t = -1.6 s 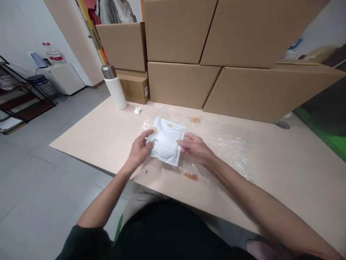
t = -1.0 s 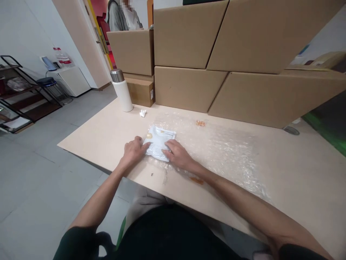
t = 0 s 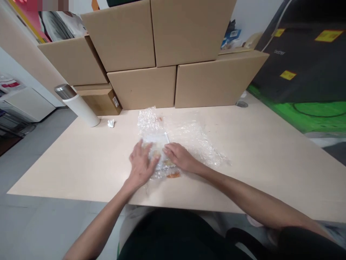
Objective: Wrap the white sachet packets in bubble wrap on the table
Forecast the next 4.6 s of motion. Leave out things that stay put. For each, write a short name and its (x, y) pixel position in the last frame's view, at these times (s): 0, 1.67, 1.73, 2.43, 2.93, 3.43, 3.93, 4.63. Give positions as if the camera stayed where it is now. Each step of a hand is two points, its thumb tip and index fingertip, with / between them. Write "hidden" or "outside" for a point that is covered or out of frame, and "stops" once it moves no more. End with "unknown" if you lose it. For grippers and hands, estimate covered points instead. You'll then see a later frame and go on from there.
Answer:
white sachet packets with yellow dots: (157, 152) (199, 166) (201, 164) (179, 141) stops
clear bubble wrap sheet with orange tape: (173, 144) (197, 165) (198, 164) (183, 146) (183, 147) (183, 146) (182, 144) (181, 143)
left hand: (157, 155)/(153, 146) (181, 134)/(183, 125) (176, 131)/(184, 127) unknown
right hand: (164, 149)/(167, 155) (191, 143)/(189, 140) (192, 139)/(190, 136) (179, 139)/(180, 124) (184, 155)/(184, 126) (192, 159)/(189, 127) (195, 160)/(190, 129) (195, 159)/(189, 128)

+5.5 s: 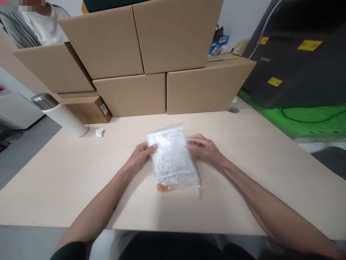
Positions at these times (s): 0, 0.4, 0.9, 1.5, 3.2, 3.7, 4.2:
white sachet packets with yellow dots: (171, 155) (176, 164) (177, 161) (161, 166) (153, 159) (131, 162) (127, 164)
clear bubble wrap sheet with orange tape: (172, 159) (175, 162) (177, 162) (177, 161) (175, 151) stops
left hand: (159, 145)/(158, 148) (160, 154)/(157, 134) (166, 150)/(162, 141) (164, 169)/(150, 133) (139, 163)/(135, 167) (116, 170)/(113, 174) (115, 169)/(111, 168)
right hand: (187, 146)/(185, 143) (190, 139)/(176, 139) (184, 150)/(177, 142) (182, 159)/(179, 152) (201, 143)/(200, 139) (205, 134)/(207, 125) (129, 169)/(132, 167)

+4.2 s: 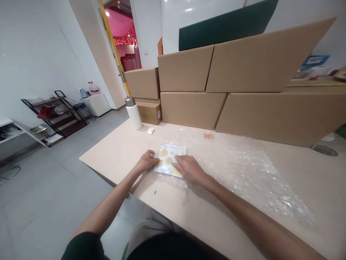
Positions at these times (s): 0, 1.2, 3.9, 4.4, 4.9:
white sachet packets with yellow dots: (170, 160) (202, 164) (227, 183) (222, 174) (221, 172)
clear bubble wrap sheet with orange tape: (219, 165) (215, 161) (227, 193) (224, 182) (227, 180)
left hand: (159, 160)/(156, 158) (191, 156)/(181, 149) unknown
right hand: (173, 163)/(174, 165) (203, 156)/(204, 164) (239, 162)/(240, 154) (233, 161)/(240, 162) (228, 165)/(238, 158)

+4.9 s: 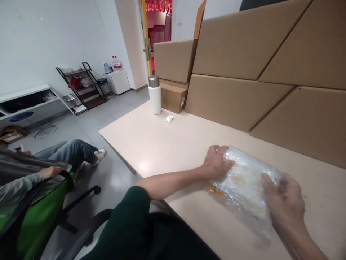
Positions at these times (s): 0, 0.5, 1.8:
left hand: (237, 163)/(229, 147) (239, 169)/(239, 152) (216, 191)/(234, 158)
right hand: (260, 176)/(276, 172) (266, 177)/(264, 163) (247, 211)/(258, 173)

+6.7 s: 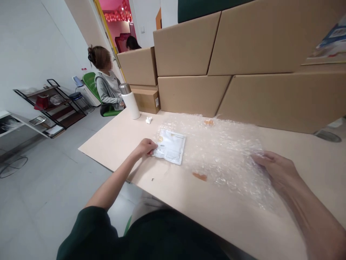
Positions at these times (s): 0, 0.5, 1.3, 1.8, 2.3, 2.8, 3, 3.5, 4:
white sachet packets with yellow dots: (170, 147) (166, 143) (164, 143) (176, 143) (192, 154) stops
clear bubble wrap sheet with orange tape: (211, 152) (208, 153) (204, 151) (202, 153) (209, 155) (208, 155) (206, 153) (207, 153) (196, 149)
left hand: (160, 146)/(155, 150) (153, 144)/(151, 146) (153, 143)/(153, 143) (172, 138)/(172, 138) (212, 172)/(204, 165) (208, 182)/(205, 168) (182, 158)/(177, 146) (186, 158)/(185, 151) (189, 146)/(187, 135)
right hand: (245, 158)/(254, 153) (252, 153)/(260, 151) (162, 147)/(166, 150) (180, 136)/(174, 142) (201, 149)/(196, 155) (195, 153)/(196, 152) (193, 153)/(194, 153) (196, 158)/(192, 159) (193, 142)/(186, 144)

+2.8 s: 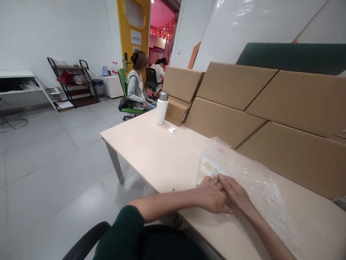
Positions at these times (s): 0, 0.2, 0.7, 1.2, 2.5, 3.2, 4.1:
white sachet packets with yellow dots: (213, 178) (213, 178) (212, 178) (221, 177) (234, 183) (240, 199) (234, 187)
clear bubble wrap sheet with orange tape: (235, 183) (234, 181) (233, 180) (229, 174) (235, 180) (241, 194) (234, 191)
left hand: (232, 211)/(227, 195) (208, 177)/(201, 163) (209, 178)/(207, 171) (224, 168)/(219, 156) (260, 211)/(252, 190) (250, 188)/(246, 160) (232, 166)/(231, 164)
right hand: (222, 177)/(218, 176) (219, 176)/(215, 176) (219, 182)/(212, 181) (230, 166)/(215, 165) (245, 168)/(247, 167) (251, 179)/(265, 161) (245, 170)/(249, 169)

